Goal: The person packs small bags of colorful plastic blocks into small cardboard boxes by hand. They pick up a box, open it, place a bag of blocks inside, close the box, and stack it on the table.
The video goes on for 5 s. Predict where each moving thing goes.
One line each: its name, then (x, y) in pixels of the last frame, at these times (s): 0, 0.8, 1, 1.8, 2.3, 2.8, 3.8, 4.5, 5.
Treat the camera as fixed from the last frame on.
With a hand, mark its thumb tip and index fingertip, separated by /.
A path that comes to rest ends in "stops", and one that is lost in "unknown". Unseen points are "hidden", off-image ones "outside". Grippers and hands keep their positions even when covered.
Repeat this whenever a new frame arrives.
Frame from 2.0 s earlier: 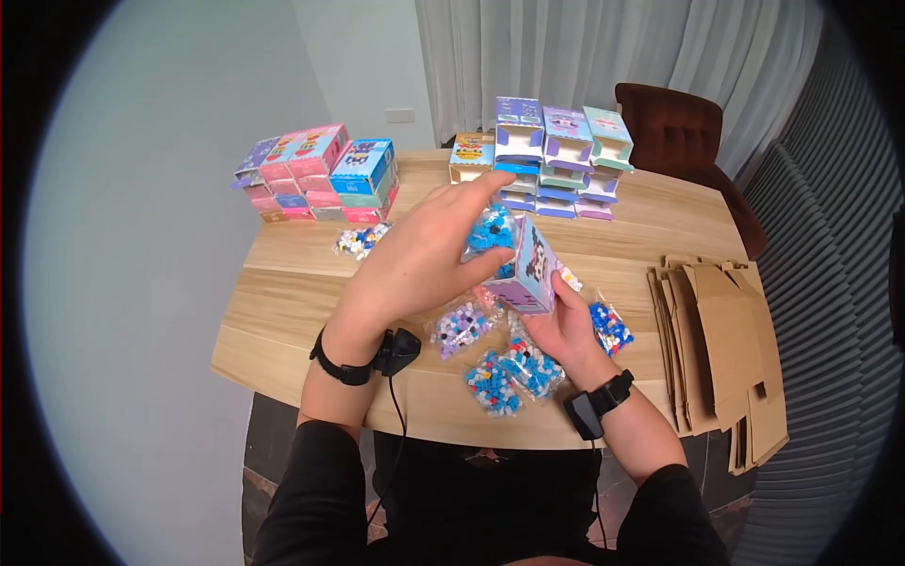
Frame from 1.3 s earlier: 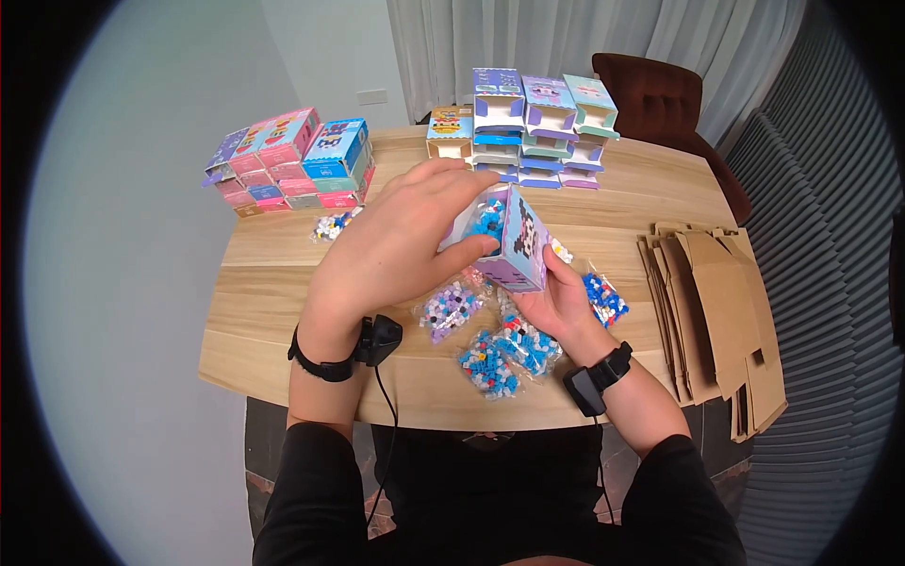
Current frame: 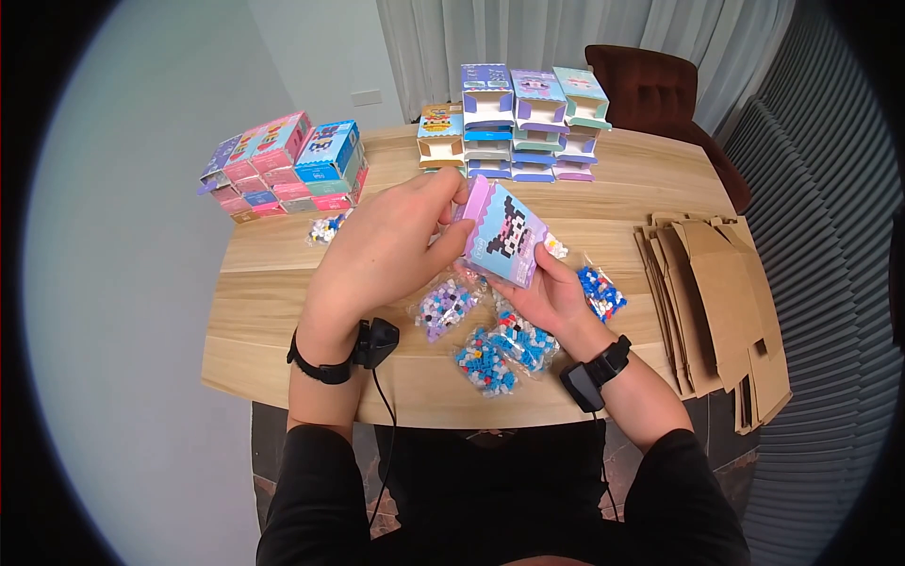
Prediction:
purple and blue box with black cartoon character: (501, 233) (499, 236) (499, 236) (468, 233) (321, 113) (325, 123) (320, 133) stops
blue and brown box with burger picture: (440, 129) (440, 129) (440, 129) (440, 129) (440, 129) (440, 129) (444, 133) (429, 138) (438, 201)
left hand: (465, 228)/(454, 206) (472, 234)/(470, 205) (466, 243)/(469, 210) (439, 265)/(447, 220) (330, 134)/(296, 132) (336, 135)/(310, 110) (432, 157)/(416, 127) (400, 151)/(393, 149) (374, 186)/(374, 181)
right hand: (543, 238)/(500, 220) (541, 240)/(501, 223) (539, 239)/(501, 223) (533, 240)/(498, 233) (542, 242)/(506, 234) (541, 241)/(507, 236) (539, 239)/(509, 240) (538, 242)/(509, 240) (530, 239)/(496, 246)

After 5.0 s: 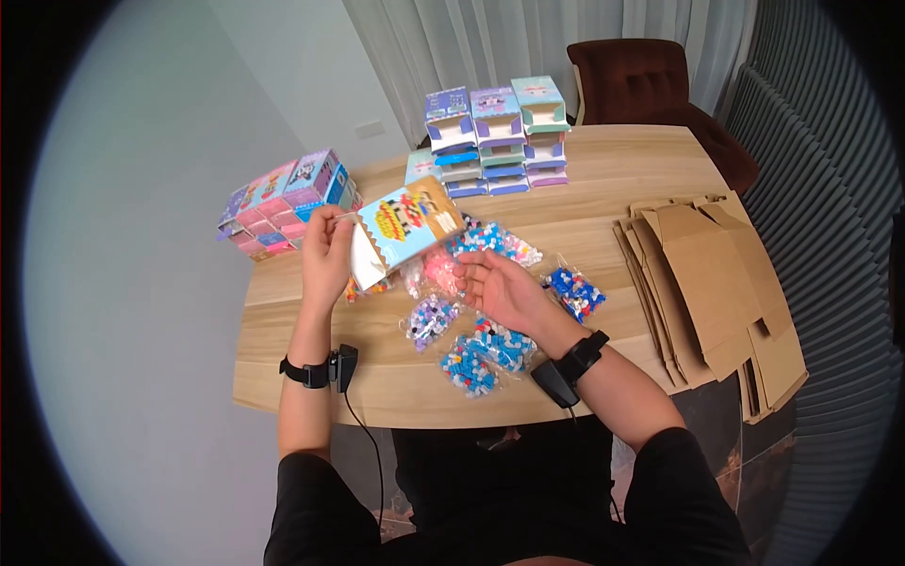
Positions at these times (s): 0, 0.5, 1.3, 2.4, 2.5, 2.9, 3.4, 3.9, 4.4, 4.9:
blue and brown box with burger picture: (406, 226) (453, 266) (502, 229) (482, 242) (482, 242) (471, 248) (479, 249) stops
bag of blue, white and red blocks: (477, 238) (477, 238) (477, 238) hidden hidden (388, 183) (384, 209) (384, 220) (392, 229) (396, 247)
left hand: (348, 222)/(349, 218) (416, 211)/(423, 206) (426, 263)/(428, 240) (439, 254)/(446, 225) (429, 245)/(438, 214) (365, 205)/(362, 169) (351, 225)/(364, 201) (352, 232)/(362, 213) (355, 244)/(367, 224) (363, 261)/(376, 239)
right hand: (491, 249)/(462, 259) (496, 251)/(462, 248) (535, 226)/(495, 218) (521, 230)/(481, 227) (521, 231)/(481, 228) stops

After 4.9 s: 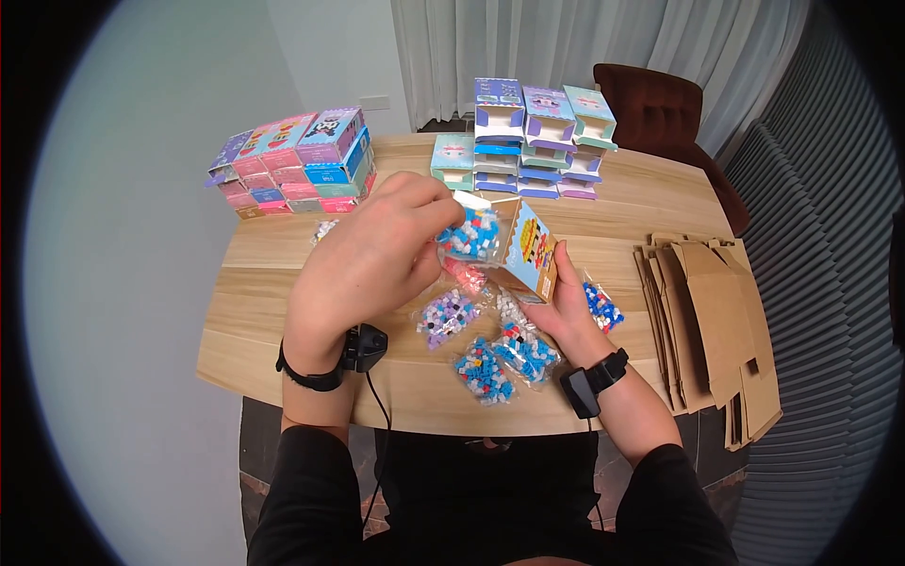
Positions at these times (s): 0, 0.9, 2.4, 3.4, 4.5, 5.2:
blue and brown box with burger picture: (520, 249) (512, 251) (434, 198) (403, 161) (387, 183) (387, 183)
left hand: (427, 242)/(453, 219) (482, 243)/(469, 221) (421, 240)/(401, 198) (415, 184)/(390, 154) (389, 194)/(377, 199) (441, 224)/(446, 214)
right hand: (563, 240)/(519, 234) (561, 248)/(516, 234) (561, 239)/(522, 247) (549, 246)/(518, 252) stops

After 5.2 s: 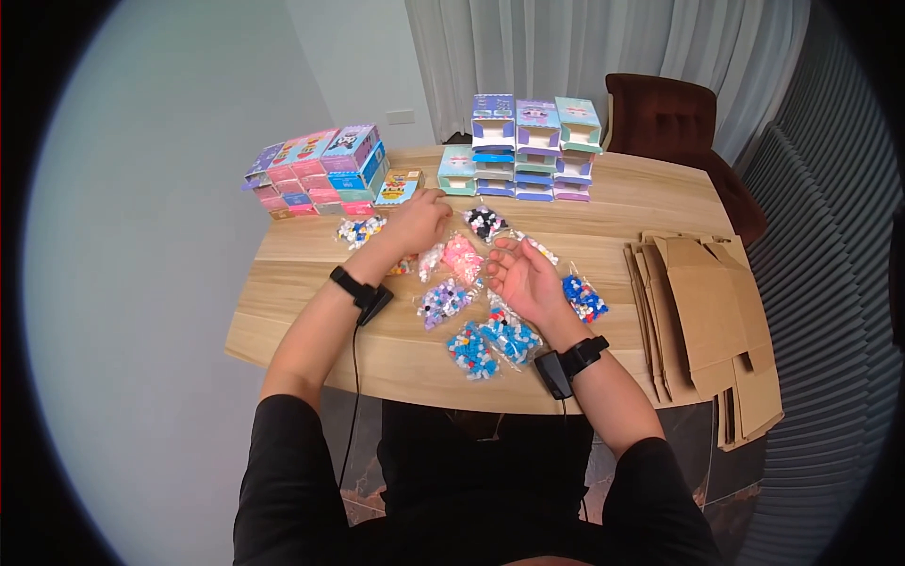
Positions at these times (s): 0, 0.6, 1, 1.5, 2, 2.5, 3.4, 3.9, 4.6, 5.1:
mint green box with pale cartoon character: (457, 168) (443, 182) (439, 248) (444, 261) (495, 256) (513, 242) (494, 226) (501, 225) (494, 229) (489, 233)
bag of white, blue and yellow blocks: (372, 226) (372, 226) (372, 226) (372, 226) (372, 226) (389, 215) (448, 181) (450, 214) (437, 227) (445, 226)
left hand: (441, 222)/(445, 214) (433, 205)/(437, 203) (418, 283)/(420, 282) (433, 306)/(435, 309) (456, 300)/(456, 308) (400, 230)/(390, 210) (441, 211)/(437, 164) (428, 231)/(443, 198) (416, 228)/(437, 205) (420, 223)/(442, 206)
right hand: (524, 240)/(502, 244) (524, 241)/(500, 244) (517, 241)/(489, 250) (505, 248)/(482, 247) (510, 250)/(478, 249) (526, 239)/(498, 229) (528, 244)/(514, 225) (527, 242)/(513, 225) (517, 246)/(507, 230) (512, 249)/(501, 231)

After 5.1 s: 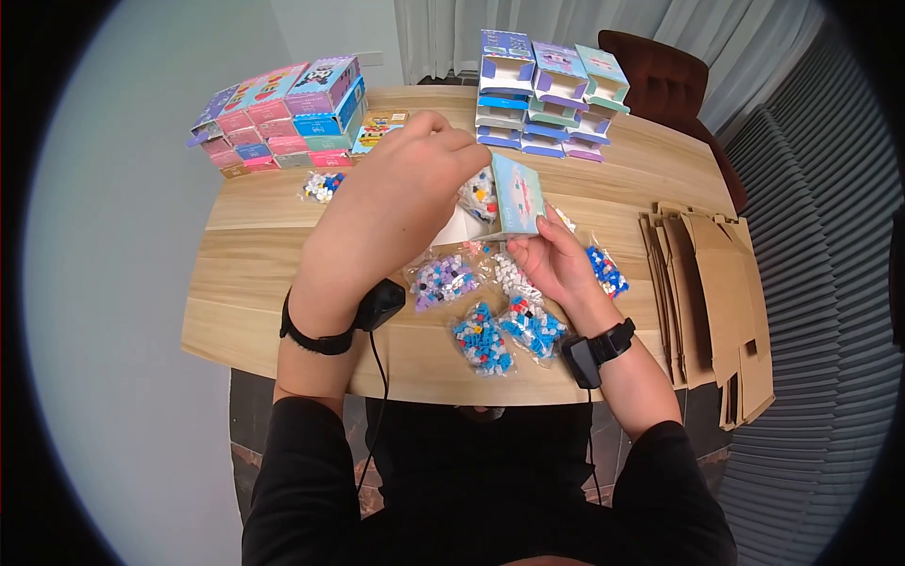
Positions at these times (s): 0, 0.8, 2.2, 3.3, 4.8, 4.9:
mint green box with pale cartoon character: (511, 197) (521, 186) (514, 211) (531, 190) (533, 206) (531, 204)
bag of white, blue and yellow blocks: (479, 192) (520, 189) (490, 208) (523, 189) hidden hidden
left hand: (441, 185)/(476, 163) (484, 195)/(497, 176) (482, 189)/(483, 164) (465, 126)/(478, 106) (532, 242)/(538, 203) (524, 238)/(530, 193)
right hand: (542, 219)/(523, 194) (556, 216)/(532, 190) (550, 235)/(518, 196) (567, 220)/(532, 191) (548, 216)/(524, 196) (550, 216)/(524, 197)

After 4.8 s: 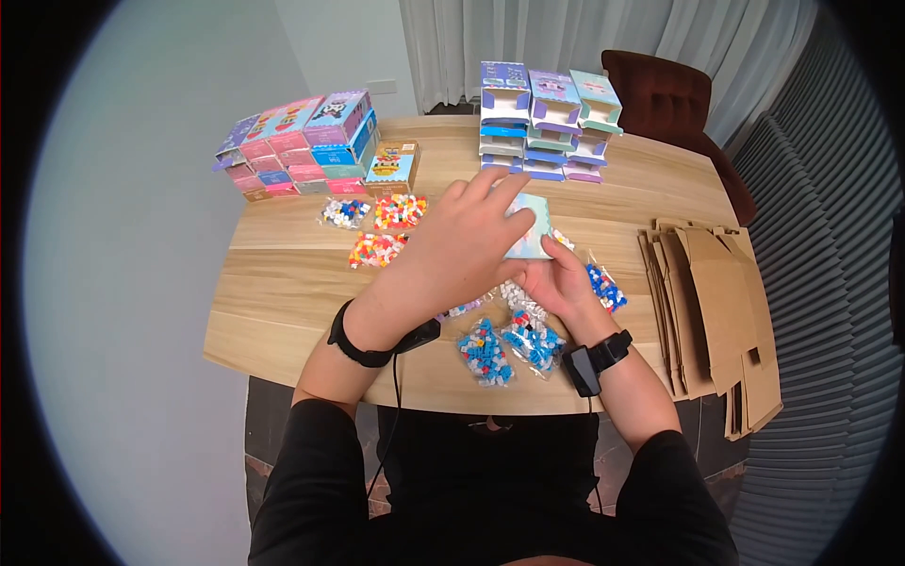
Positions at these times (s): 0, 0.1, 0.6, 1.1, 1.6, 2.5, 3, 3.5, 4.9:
mint green box with pale cartoon character: (526, 226) (525, 225) (505, 229) (408, 135) (405, 144) (391, 154) (391, 154) (391, 154) hidden
bag of white, blue and yellow blocks: (344, 214) (344, 214) (344, 214) hidden hidden (356, 219) (353, 215) (351, 210) (546, 242)
left hand: (521, 259)/(524, 224) (514, 256)/(517, 215) (487, 271)/(485, 229) (410, 159)/(390, 136) (415, 159)/(392, 148) (342, 234)/(338, 208) (339, 226)/(331, 208) (330, 206)/(333, 205) (495, 80)/(481, 92)
right hand: (542, 236)/(521, 218) (545, 236)/(521, 220) (550, 230)/(517, 222) (542, 237)/(514, 228) (541, 238)/(513, 230) (542, 237)/(515, 230) (543, 236)/(514, 230) (541, 237)/(512, 232) (535, 237)/(511, 237)

